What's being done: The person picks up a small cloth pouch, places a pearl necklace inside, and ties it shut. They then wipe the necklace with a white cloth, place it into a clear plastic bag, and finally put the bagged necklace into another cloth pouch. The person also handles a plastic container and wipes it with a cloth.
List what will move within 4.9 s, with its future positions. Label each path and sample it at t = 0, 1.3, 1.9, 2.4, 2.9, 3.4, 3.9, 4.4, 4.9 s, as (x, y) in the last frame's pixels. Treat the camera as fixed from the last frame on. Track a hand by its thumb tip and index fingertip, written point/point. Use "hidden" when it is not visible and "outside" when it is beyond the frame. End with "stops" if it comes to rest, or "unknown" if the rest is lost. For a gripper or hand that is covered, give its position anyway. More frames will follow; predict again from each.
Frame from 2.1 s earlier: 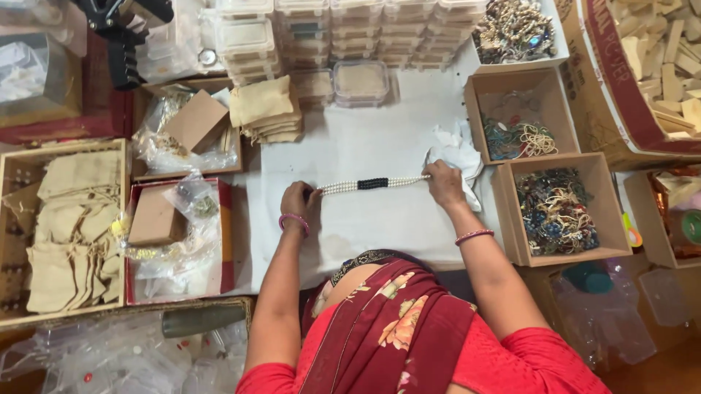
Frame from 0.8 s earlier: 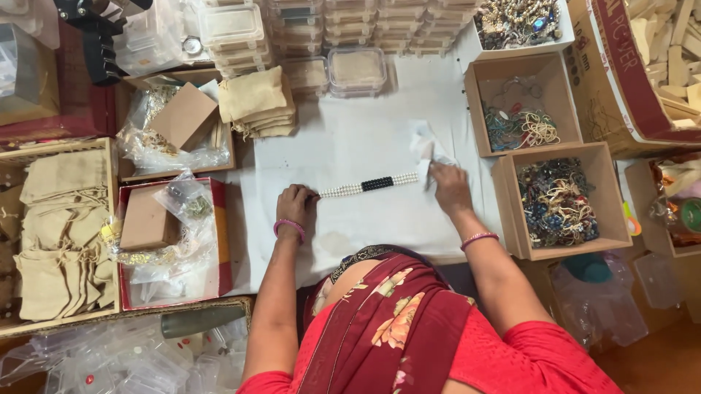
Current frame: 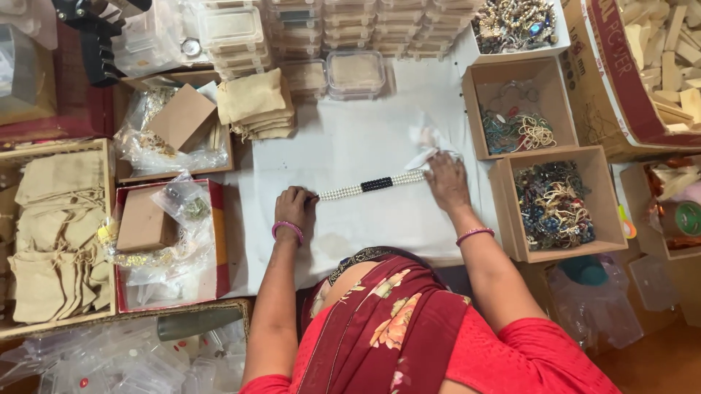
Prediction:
black and white pearl necklace: (376, 185) (379, 181) (383, 179) (378, 179) (388, 181) (364, 184) (355, 194) (362, 184) (355, 194)
white wiping cloth: (430, 151) (332, 175) (347, 160) (406, 148) (436, 140) stops
left hand: (316, 200)/(311, 197) (310, 201)/(308, 194) (312, 199)/(308, 196) (315, 198)/(313, 195) (334, 189)/(327, 189) (356, 197)/(363, 193) (346, 180)/(346, 169) (350, 185)/(358, 190) (347, 178)/(356, 190)
right hand: (427, 173)/(429, 154) (354, 204)/(337, 195) (359, 187)/(347, 179) (428, 169)/(422, 158) (350, 205)/(344, 176) (363, 186)/(350, 172) (360, 182)/(339, 202) (392, 138)/(353, 157) (355, 185)/(343, 179)

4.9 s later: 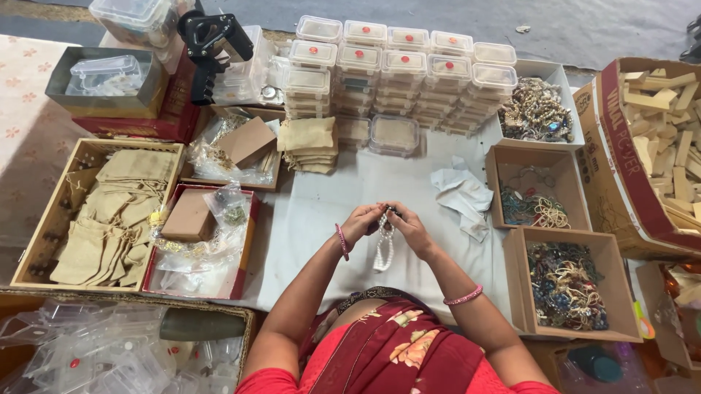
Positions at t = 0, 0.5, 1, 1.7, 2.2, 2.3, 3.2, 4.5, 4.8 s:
black and white pearl necklace: (387, 222) (390, 229) (393, 215) (384, 205) (369, 216) (369, 217) (388, 218) (381, 219) (376, 225)
left hand: (382, 206)/(388, 219) (391, 242)/(395, 235) (384, 227)/(377, 218) (384, 202)/(393, 197) (370, 191)/(372, 182) (372, 193)/(373, 185) (391, 229)/(390, 229) (376, 231)/(370, 228) (376, 231)/(371, 226)
right hand: (388, 213)/(378, 208) (406, 195)/(367, 207) (399, 220)/(393, 207) (389, 214)/(379, 215) (376, 231)/(374, 215) (379, 230)/(376, 213) (402, 200)/(400, 190) (409, 210)/(409, 209) (404, 217)/(412, 208)

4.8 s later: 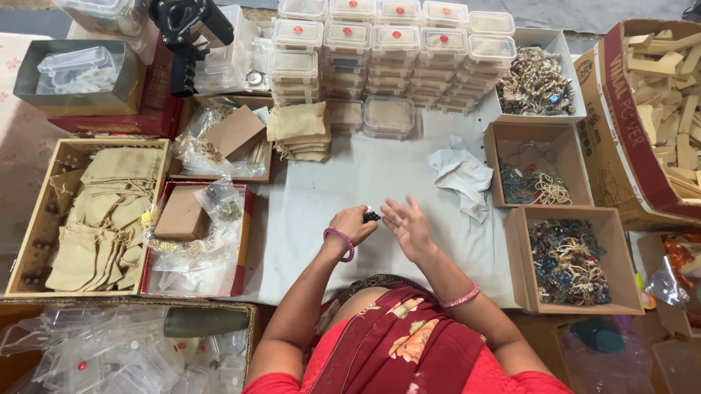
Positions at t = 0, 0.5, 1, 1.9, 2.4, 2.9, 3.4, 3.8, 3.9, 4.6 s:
black and white pearl necklace: (371, 216) (380, 217) (382, 217) (379, 196) (373, 199) (384, 204) (391, 211) (398, 217) (395, 219) (407, 212)
left hand: (372, 222)/(366, 217) (377, 219)/(384, 214) (379, 219)/(376, 215) (377, 197)/(378, 196) (371, 192)/(371, 193) (374, 201)/(378, 199) (377, 209)/(387, 212) (395, 227)/(402, 219) (394, 223)/(398, 218) (405, 216)/(405, 203)
right hand: (399, 207)/(408, 196) (380, 230)/(377, 207) (383, 228)/(386, 208) (390, 207)/(394, 198) (375, 220)/(376, 218) (384, 214)/(386, 208) (389, 201)/(393, 185) (409, 205)/(393, 207) (408, 210)/(394, 206) (423, 212)/(416, 202)

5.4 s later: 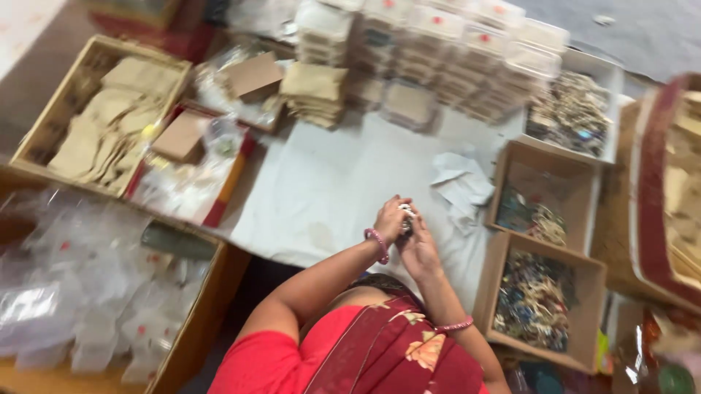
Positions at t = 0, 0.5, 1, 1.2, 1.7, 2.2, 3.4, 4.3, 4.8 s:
black and white pearl necklace: (406, 217) (380, 206) (362, 203) (359, 208) (362, 218) (364, 219) (412, 219) (427, 240) (411, 235)
left hand: (402, 211)/(406, 198) (381, 201)/(371, 186) (239, 104)/(239, 101) (212, 79)/(206, 73) (217, 70)/(214, 63) (225, 80)/(221, 73) (373, 160)/(379, 163) (389, 186)/(391, 180) (379, 201)/(383, 188)
right hand: (418, 217)/(410, 204) (388, 204)/(382, 193) (373, 194)/(367, 188) (371, 199)/(365, 194) (375, 209)/(370, 205) (377, 211)/(372, 206) (429, 214)/(421, 206) (441, 235)/(435, 227) (427, 230)/(420, 221)

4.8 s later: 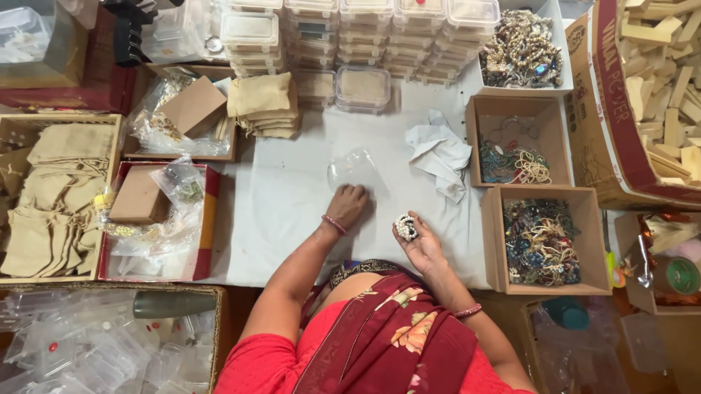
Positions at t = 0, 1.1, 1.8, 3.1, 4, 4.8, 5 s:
black and white pearl necklace: (405, 228) (380, 221) (379, 213) (382, 197) (360, 220) (332, 210) (333, 206)
small clear plastic bag: (357, 177) (361, 187) (363, 184) (382, 185) (366, 207) (336, 206) (337, 201)
left hand: (365, 204)/(364, 190) (373, 205)/(371, 203) (366, 204)/(379, 193) (373, 211)/(370, 175) (353, 193)/(357, 184) (323, 207)/(345, 184) (324, 202)/(345, 186)
right hand: (418, 218)/(410, 212) (380, 216)/(378, 200) (382, 209)/(380, 194) (385, 196)/(390, 187) (375, 215)/(376, 201) (343, 205)/(351, 200) (342, 203)/(352, 198)

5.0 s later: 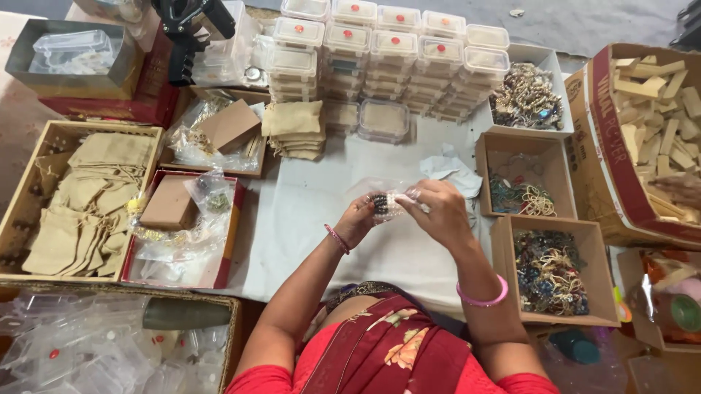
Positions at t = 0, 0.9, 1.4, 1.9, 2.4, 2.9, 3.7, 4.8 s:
black and white pearl necklace: (384, 205) (385, 211) (387, 211) (391, 212) (388, 214) (385, 219) (383, 213) (388, 224)
small clear plastic bag: (389, 200) (394, 205) (396, 206) (404, 209) (400, 210) (394, 213) (392, 207) (398, 219)
left hand: (374, 201)/(391, 190) (382, 200)/(390, 198) (385, 200)/(393, 196) (387, 201)/(398, 195) (384, 197)/(393, 199) (384, 196)/(400, 200) (371, 187)/(391, 188) (380, 208)/(390, 202)
right hand: (399, 199)/(408, 196) (407, 218)/(407, 199) (404, 219)/(401, 200) (399, 230)/(395, 207) (397, 231)/(395, 207) (393, 241)/(393, 212) (409, 211)/(409, 206) (413, 219)/(412, 211)

